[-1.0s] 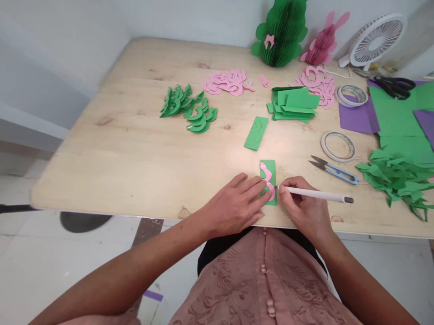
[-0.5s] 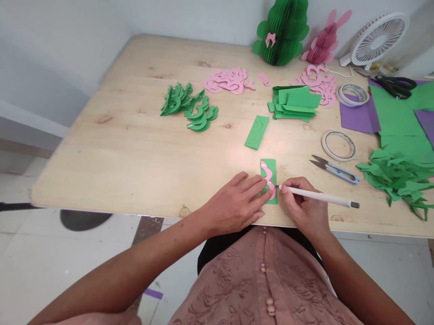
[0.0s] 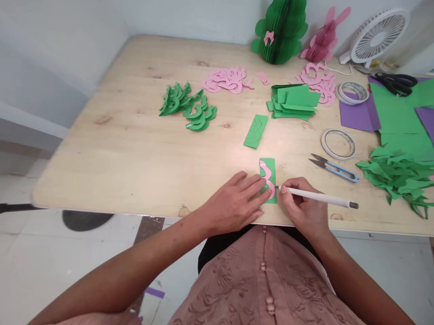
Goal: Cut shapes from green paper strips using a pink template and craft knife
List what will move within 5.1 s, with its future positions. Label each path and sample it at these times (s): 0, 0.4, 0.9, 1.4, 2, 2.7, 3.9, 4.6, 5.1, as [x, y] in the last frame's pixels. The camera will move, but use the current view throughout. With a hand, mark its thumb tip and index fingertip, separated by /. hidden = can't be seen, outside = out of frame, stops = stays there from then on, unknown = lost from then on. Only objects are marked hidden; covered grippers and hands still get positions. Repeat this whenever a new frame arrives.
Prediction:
white pen with grey end: [318, 197] [317, 197] [318, 202] [318, 203] [317, 203] [318, 207] stops

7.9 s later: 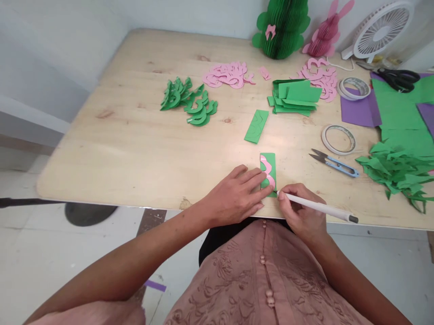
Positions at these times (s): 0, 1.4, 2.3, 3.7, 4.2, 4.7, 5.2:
white pen with grey end: [317, 206] [315, 206] [320, 204] [299, 224] [295, 223] [295, 224] [297, 226]
left hand: [263, 203]/[273, 188] [261, 196]/[274, 189] [261, 196]/[274, 190] [260, 199]/[275, 189] [259, 200]/[272, 193] [252, 198]/[269, 194] [247, 197]/[267, 193]
right hand: [283, 193]/[282, 199] [283, 194]/[281, 199] [283, 194]/[283, 199] [284, 199]/[276, 188] stops

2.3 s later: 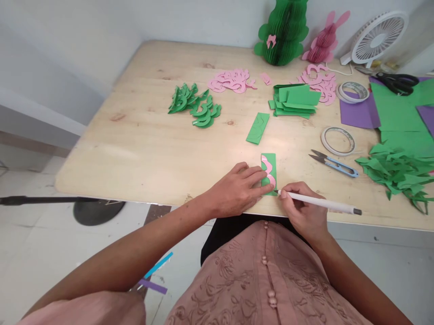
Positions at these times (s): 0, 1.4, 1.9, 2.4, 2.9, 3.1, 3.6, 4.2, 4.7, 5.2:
white pen with grey end: [318, 201] [298, 220] [294, 220] [294, 221] [296, 222] [297, 222] [298, 223] [313, 218] [302, 218] [300, 217]
left hand: [261, 194]/[274, 188] [261, 197]/[275, 188] [259, 197]/[272, 191] [252, 196]/[269, 192] [248, 195]/[267, 191] [249, 195]/[267, 191] [246, 194]/[266, 191] stops
right hand: [283, 191]/[282, 197] [284, 197]/[275, 186] [283, 196]/[276, 188] [284, 198]/[274, 187] [282, 197]/[274, 187] [281, 196]/[274, 185] [281, 195]/[273, 184] [275, 199]/[275, 197] [270, 198]/[269, 200] [270, 198]/[268, 200]

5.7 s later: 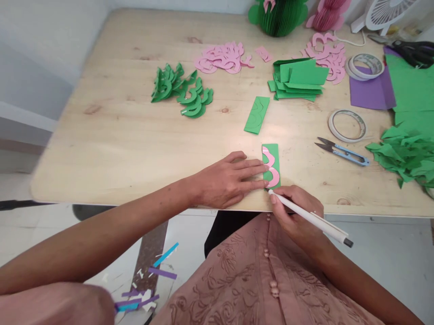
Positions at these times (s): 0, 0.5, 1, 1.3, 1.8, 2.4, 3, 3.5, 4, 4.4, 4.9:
white pen with grey end: [309, 217] [312, 217] [313, 218] [312, 220] [314, 215] [317, 216] [315, 214] [319, 211] [321, 211] [322, 210] [336, 210]
right hand: [275, 194]/[273, 197] [277, 194]/[275, 198] [279, 194]/[277, 198] [279, 195]/[275, 197] [279, 194]/[277, 198] [281, 194]/[280, 196] [281, 194]/[279, 197] [280, 192]/[281, 196] [282, 193]/[282, 196] [284, 192]/[284, 197] [291, 189]/[291, 193]

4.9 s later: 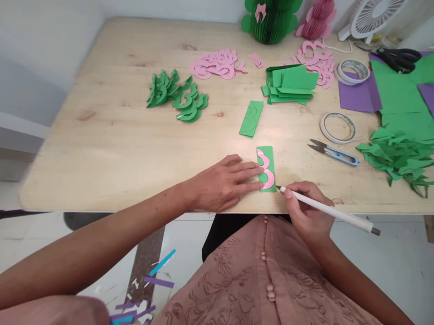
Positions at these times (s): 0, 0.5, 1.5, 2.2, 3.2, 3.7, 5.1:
white pen with grey end: [328, 209] [320, 209] [303, 220] [325, 203] [320, 203] [320, 202] [317, 206]
right hand: [286, 189]/[286, 194] [284, 192]/[282, 196] [279, 193]/[271, 182] [287, 187]/[284, 182] [285, 186]/[284, 191] [284, 188]/[283, 192] [281, 190]/[279, 195]

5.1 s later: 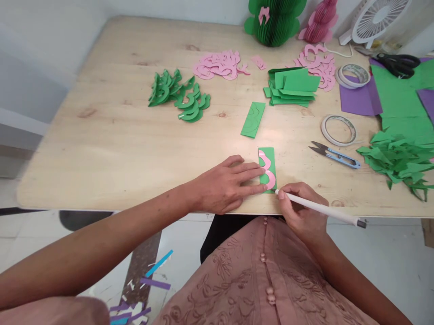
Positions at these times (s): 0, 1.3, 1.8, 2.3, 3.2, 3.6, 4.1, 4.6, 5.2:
white pen with grey end: [319, 208] [319, 209] [319, 209] [315, 210] [313, 211] [325, 212] [306, 221] [304, 222] [318, 212]
right hand: [282, 191]/[281, 197] [281, 192]/[281, 197] [282, 191]/[281, 197] [278, 193]/[278, 198] [277, 195]/[276, 200] [282, 195]/[280, 197] [280, 195]/[271, 182] [279, 195]/[271, 184] [281, 197]/[280, 196]

